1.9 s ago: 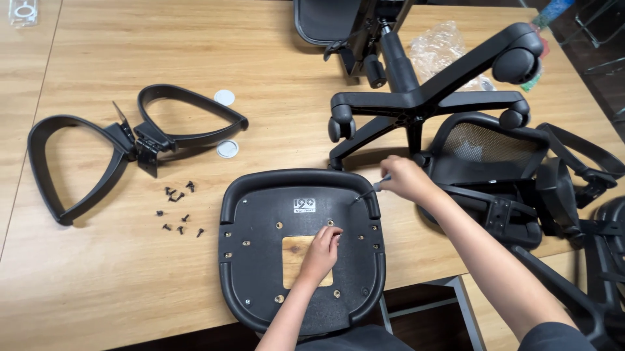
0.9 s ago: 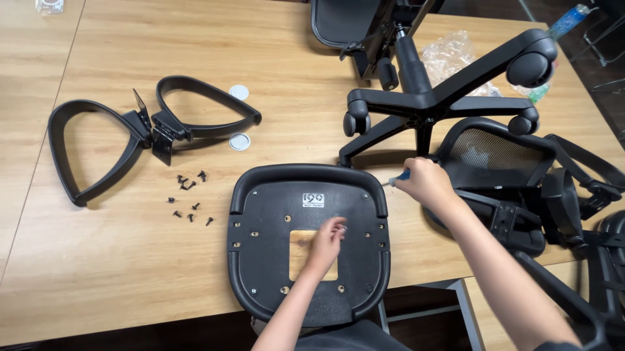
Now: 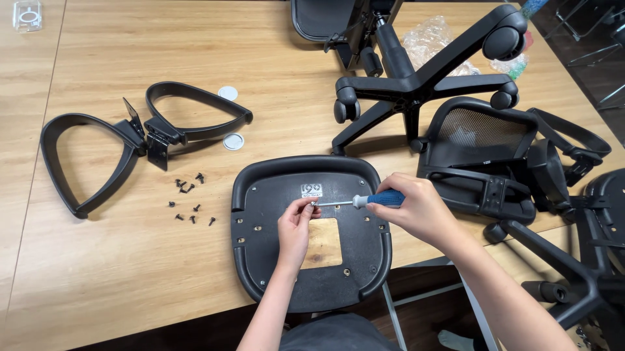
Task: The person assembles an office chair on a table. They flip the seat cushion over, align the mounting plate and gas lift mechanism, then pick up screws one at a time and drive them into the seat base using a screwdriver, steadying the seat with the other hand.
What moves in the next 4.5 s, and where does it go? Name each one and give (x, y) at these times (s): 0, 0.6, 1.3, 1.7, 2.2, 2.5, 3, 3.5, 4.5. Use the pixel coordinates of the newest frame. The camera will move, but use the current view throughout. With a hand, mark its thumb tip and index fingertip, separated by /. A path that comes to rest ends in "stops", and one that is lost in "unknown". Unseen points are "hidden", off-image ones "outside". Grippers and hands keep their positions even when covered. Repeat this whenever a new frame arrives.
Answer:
blue-handled screwdriver: (367, 201) (367, 206) (366, 238) (392, 263) (401, 280) (399, 276) (397, 271) (398, 274) (393, 271)
small silver screw: (314, 204) (316, 209) (322, 229) (340, 253) (366, 270) (367, 267) (379, 275) (384, 278) (377, 275)
left hand: (312, 205)/(318, 199) (312, 211)/(318, 204) (318, 230)/(325, 225) (339, 256)/(346, 249) (367, 274)/(370, 268) (368, 271)/(370, 266) (356, 270)/(357, 254) (333, 266)/(327, 242) (332, 264)/(325, 240)
right hand: (371, 207)/(380, 197) (370, 212)/(381, 202) (370, 247)/(378, 236) (398, 270)/(406, 259) (401, 286)/(408, 277) (398, 281)/(404, 272) (397, 279)/(397, 261) (399, 281)/(396, 263) (394, 276)/(398, 262)

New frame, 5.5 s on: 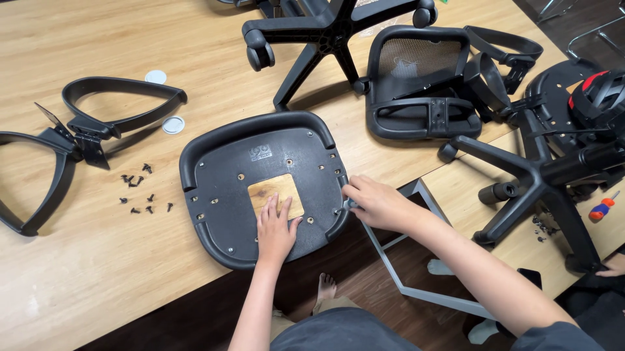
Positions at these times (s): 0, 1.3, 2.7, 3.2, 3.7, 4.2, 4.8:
left hand: (301, 218)/(289, 197) (353, 208)/(352, 191) (348, 208)/(352, 192) (351, 215)/(355, 200) (356, 211)/(360, 198) (358, 208)/(360, 198) (346, 218)/(345, 188)
right hand: (350, 211)/(348, 195) (347, 210)/(360, 191) (349, 210)/(363, 197) (346, 217)/(360, 205) (348, 214)/(357, 201) stops

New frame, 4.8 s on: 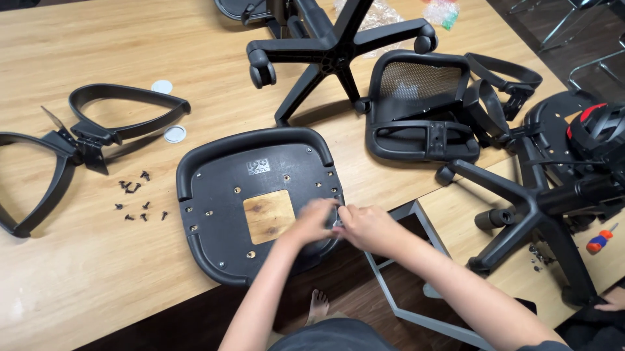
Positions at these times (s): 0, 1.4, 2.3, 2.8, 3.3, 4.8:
left hand: (339, 235)/(340, 204) (307, 244)/(293, 194) stops
right hand: (336, 231)/(350, 218) (348, 227)/(356, 225) (348, 226)/(359, 219) (346, 222)/(346, 219) (357, 230)/(356, 226) (343, 230)/(346, 221)

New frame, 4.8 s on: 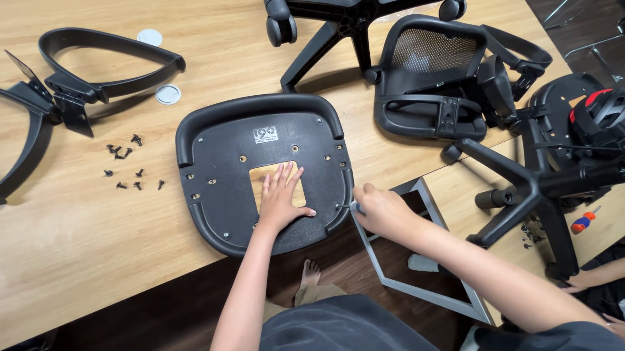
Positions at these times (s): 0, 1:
blue-handled screwdriver: (355, 206) (376, 191)
left hand: (315, 219)/(301, 169) (331, 235)/(336, 217)
right hand: (357, 209)/(361, 201) (377, 198)/(391, 188)

